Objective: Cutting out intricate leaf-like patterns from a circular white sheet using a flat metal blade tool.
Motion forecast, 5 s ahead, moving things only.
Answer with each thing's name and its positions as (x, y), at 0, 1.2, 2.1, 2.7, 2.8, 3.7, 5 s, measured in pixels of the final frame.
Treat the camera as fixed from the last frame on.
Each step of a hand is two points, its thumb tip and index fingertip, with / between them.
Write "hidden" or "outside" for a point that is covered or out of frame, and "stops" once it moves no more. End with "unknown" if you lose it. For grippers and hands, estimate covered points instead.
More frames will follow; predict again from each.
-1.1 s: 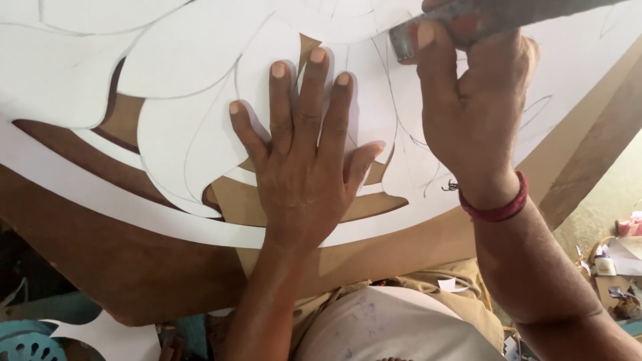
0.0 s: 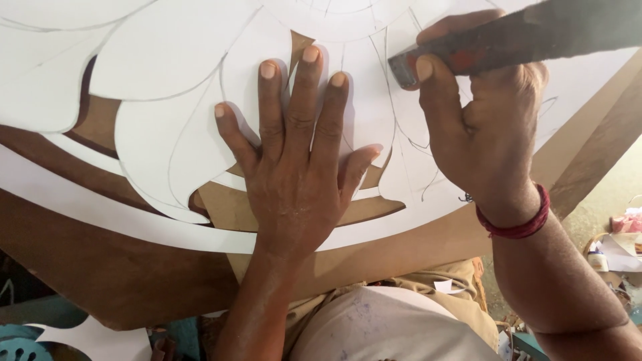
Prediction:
flat metal blade tool: (532, 36) (546, 71) outside outside (500, 2) (510, 44) (518, 77)
right hand: (434, 57)/(431, 55) (426, 88)/(432, 76) (401, 38)/(413, 46) (400, 47)/(394, 50) (385, 45)/(391, 44) (400, 75)/(401, 64) (417, 97)/(412, 90)

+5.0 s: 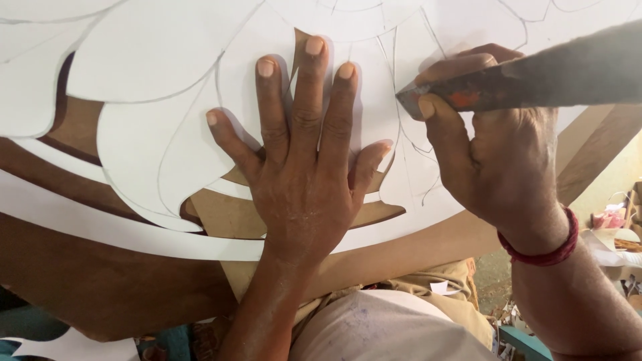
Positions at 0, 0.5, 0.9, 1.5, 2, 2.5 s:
flat metal blade tool: (542, 78) (545, 64) outside outside (501, 66) (479, 70)
circular white sheet with leaf patterns: (336, 12) (336, 12) outside (385, 10) (414, 84) (398, 90)
left hand: (390, 141)/(343, 67) (410, 144)/(346, 70) (394, 158)/(359, 84) (261, 180)/(318, 101) (294, 180)/(293, 67) (297, 175)/(293, 67)
right hand: (434, 96)/(429, 87) (441, 90)/(440, 82) (572, 104)/(575, 96) (626, 143)/(629, 140) (391, 91)/(402, 91) (381, 87)/(383, 83)

